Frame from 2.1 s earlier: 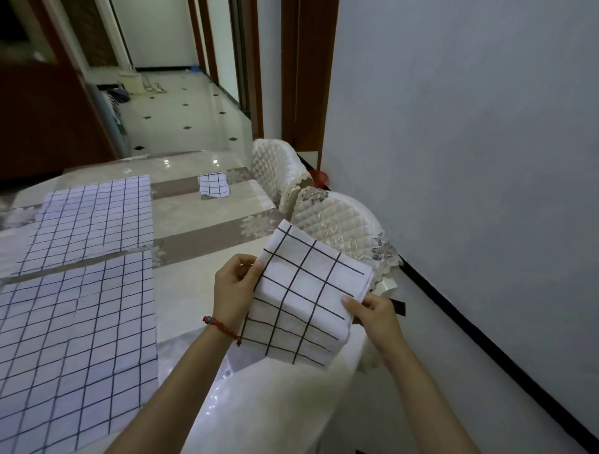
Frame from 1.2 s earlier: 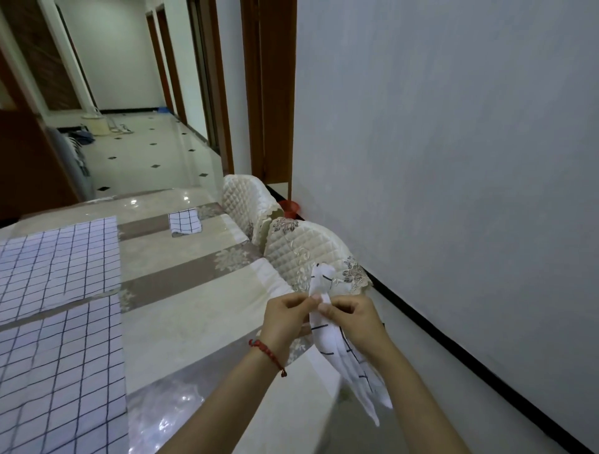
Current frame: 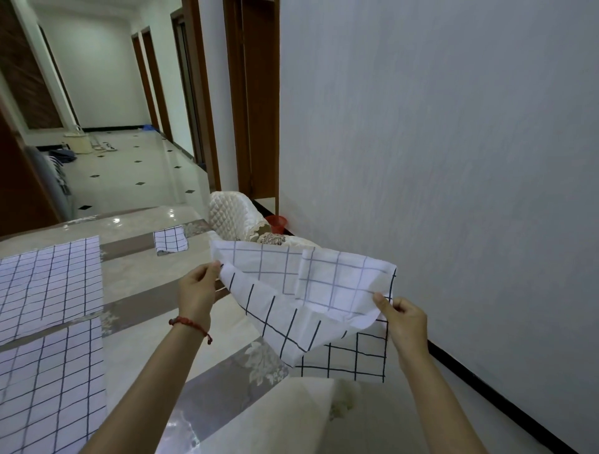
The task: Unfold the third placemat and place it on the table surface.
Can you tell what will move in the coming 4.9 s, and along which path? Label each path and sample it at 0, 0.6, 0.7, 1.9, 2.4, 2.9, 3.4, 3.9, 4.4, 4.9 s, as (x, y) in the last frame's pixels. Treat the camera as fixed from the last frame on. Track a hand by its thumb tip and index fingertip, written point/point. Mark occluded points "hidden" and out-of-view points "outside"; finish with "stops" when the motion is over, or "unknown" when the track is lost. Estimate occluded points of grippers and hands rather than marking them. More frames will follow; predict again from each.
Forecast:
white grid-patterned placemat: (314, 301) (347, 345) (354, 356) (339, 324) (438, 329) (388, 295) (319, 277) (294, 273) (279, 261) (233, 285)
left hand: (219, 263)/(226, 263) (365, 325)/(358, 308) (348, 314)/(346, 327) (347, 289)/(339, 278) (383, 315)/(383, 323) (322, 265)/(323, 273) (255, 272)/(260, 272) (227, 298)/(234, 301) (225, 304)/(239, 306) (184, 309)/(185, 326)
right hand: (374, 291)/(390, 315) (341, 285)/(354, 308) (346, 285)/(359, 309) (418, 251)/(424, 268) (554, 265)/(556, 280) (424, 214)/(436, 225) (312, 214)/(323, 218) (251, 226)/(262, 227) (221, 223)/(236, 218) (176, 259)/(189, 253)

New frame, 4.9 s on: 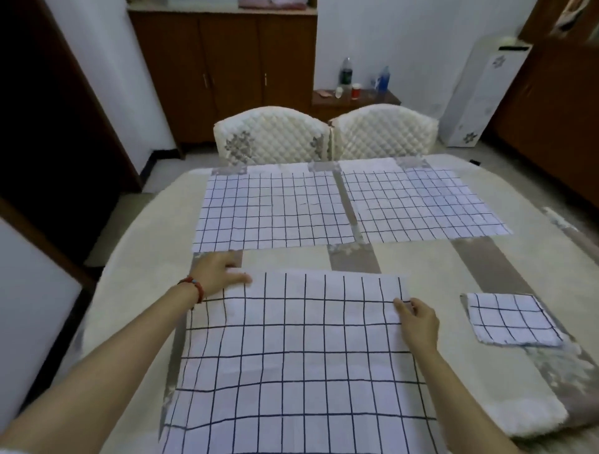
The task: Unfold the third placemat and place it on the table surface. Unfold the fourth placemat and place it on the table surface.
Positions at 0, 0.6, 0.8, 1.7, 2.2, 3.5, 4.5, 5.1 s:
white grid-patterned placemat: (304, 370) (293, 351) (289, 347) (281, 334) (275, 329) (269, 335) stops
white grid-patterned placemat: (513, 319) (513, 319) (513, 319) (513, 319) (513, 319) (513, 319) (513, 319) (499, 320)
left hand: (256, 278)/(238, 279) (201, 279)/(198, 275) (198, 296)/(175, 292) (185, 287)/(177, 282) (180, 285)/(175, 281) (274, 293)/(279, 274) (258, 354)/(250, 328) (462, 303)/(446, 290)
right hand: (398, 299)/(405, 316) (374, 283)/(377, 296) (373, 278)/(373, 292) (363, 270)/(370, 265) (356, 269)/(360, 264) (286, 319)/(296, 299) (405, 313)/(413, 300) (540, 316)/(543, 313)

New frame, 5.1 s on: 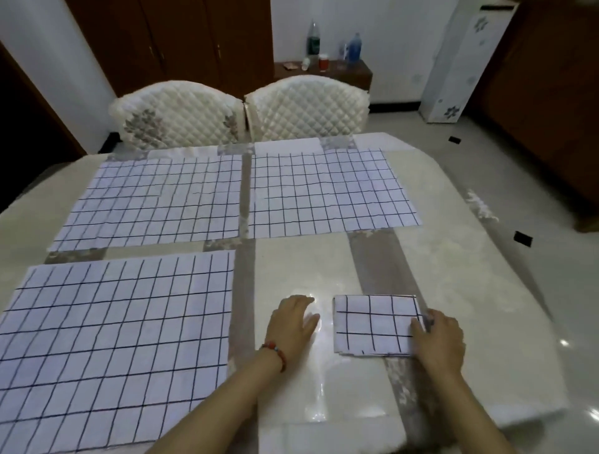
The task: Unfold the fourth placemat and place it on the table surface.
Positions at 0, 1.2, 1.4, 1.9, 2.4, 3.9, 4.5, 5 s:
white grid-patterned placemat: (376, 325) (288, 332) (265, 325) (283, 295) (326, 319) (390, 359) (331, 326) (272, 290)
left hand: (317, 311)/(311, 294) (238, 278)/(238, 291) (185, 276)/(186, 284) (193, 302)/(182, 292) (296, 282)/(294, 266) (353, 305)/(378, 262) (295, 255)/(288, 258) (259, 219)/(251, 220)
right hand: (414, 323)/(424, 318) (300, 321)/(310, 325) (303, 331)/(303, 331) (348, 263)/(348, 277) (334, 278)/(329, 260) (350, 312)/(333, 295) (367, 313)/(422, 334) (366, 238)/(369, 184)

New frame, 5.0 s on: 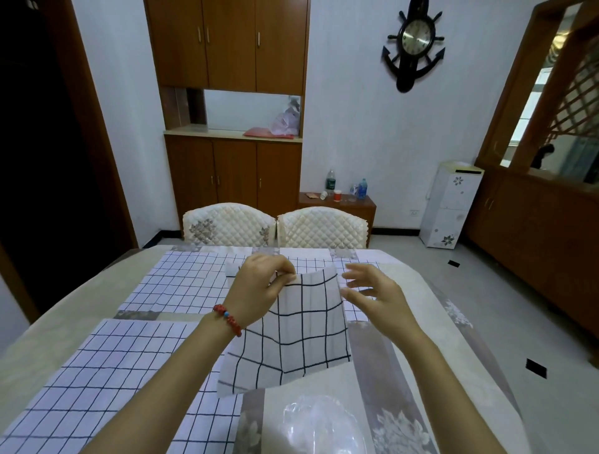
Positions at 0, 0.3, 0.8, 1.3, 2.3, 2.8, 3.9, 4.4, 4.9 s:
white grid-patterned placemat: (290, 328) (281, 346) (273, 358) (326, 340) (321, 360) (341, 321) (344, 333) (342, 368) (342, 374)
left hand: (295, 273)/(290, 275) (294, 271)/(291, 273) (298, 275)/(298, 276) (276, 279)/(276, 281) (318, 274)/(324, 280) (268, 264)/(271, 268) (246, 340)/(250, 339) (248, 404)/(253, 412) (245, 418)/(248, 419)
right hand: (339, 286)/(341, 264) (330, 279)/(330, 266) (312, 295)/(326, 300) (358, 282)/(365, 285) (322, 286)/(328, 303) (390, 269)/(398, 276) (462, 371)/(456, 354) (460, 434)/(451, 418) (450, 429)/(452, 423)

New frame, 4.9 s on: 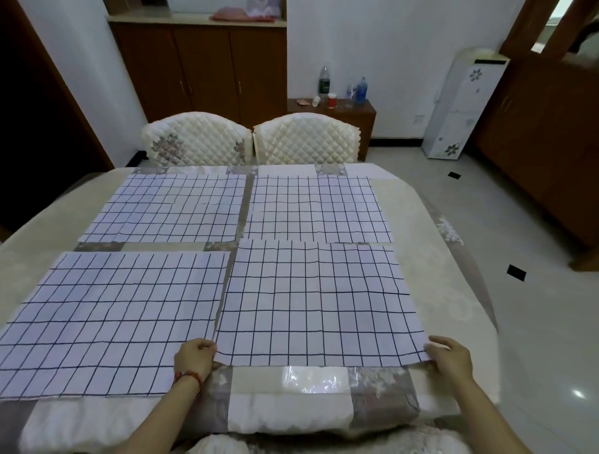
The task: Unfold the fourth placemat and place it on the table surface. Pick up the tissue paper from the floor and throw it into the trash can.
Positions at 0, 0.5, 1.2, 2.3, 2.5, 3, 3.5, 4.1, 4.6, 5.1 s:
left hand: (214, 346)/(218, 346) (215, 358)/(221, 361) (299, 312)/(301, 303) (330, 303)/(319, 284) (330, 317)/(319, 300) (333, 319)/(323, 294) (278, 359)/(279, 343) outside outside outside
right hand: (424, 347)/(426, 341) (438, 352)/(438, 346) (336, 305)/(334, 298) (362, 304)/(370, 291) (356, 300)/(363, 290) (384, 308)/(389, 291) (378, 363)/(376, 346) outside outside outside

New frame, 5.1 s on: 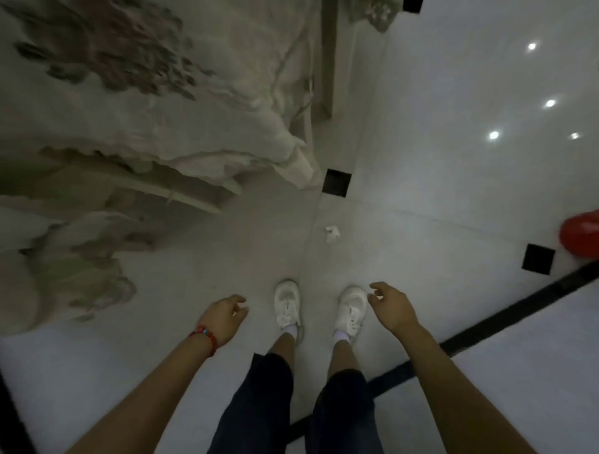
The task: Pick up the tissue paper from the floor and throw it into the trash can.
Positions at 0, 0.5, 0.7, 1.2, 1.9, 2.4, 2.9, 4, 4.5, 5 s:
crumpled white tissue: (332, 233) (332, 233) (332, 233) (329, 247) (358, 259) (286, 285) outside outside outside outside
left hand: (247, 306)/(246, 297) (294, 267)/(293, 263) (291, 266)/(288, 263) (291, 272)/(289, 269) (278, 277)/(279, 270) (170, 387)/(175, 370) outside outside outside outside
right hand: (370, 295)/(370, 285) (344, 255)/(348, 249) (331, 241)/(336, 230) (333, 246)/(335, 242) (362, 260)/(361, 256) (291, 285)/(285, 295) outside outside outside outside

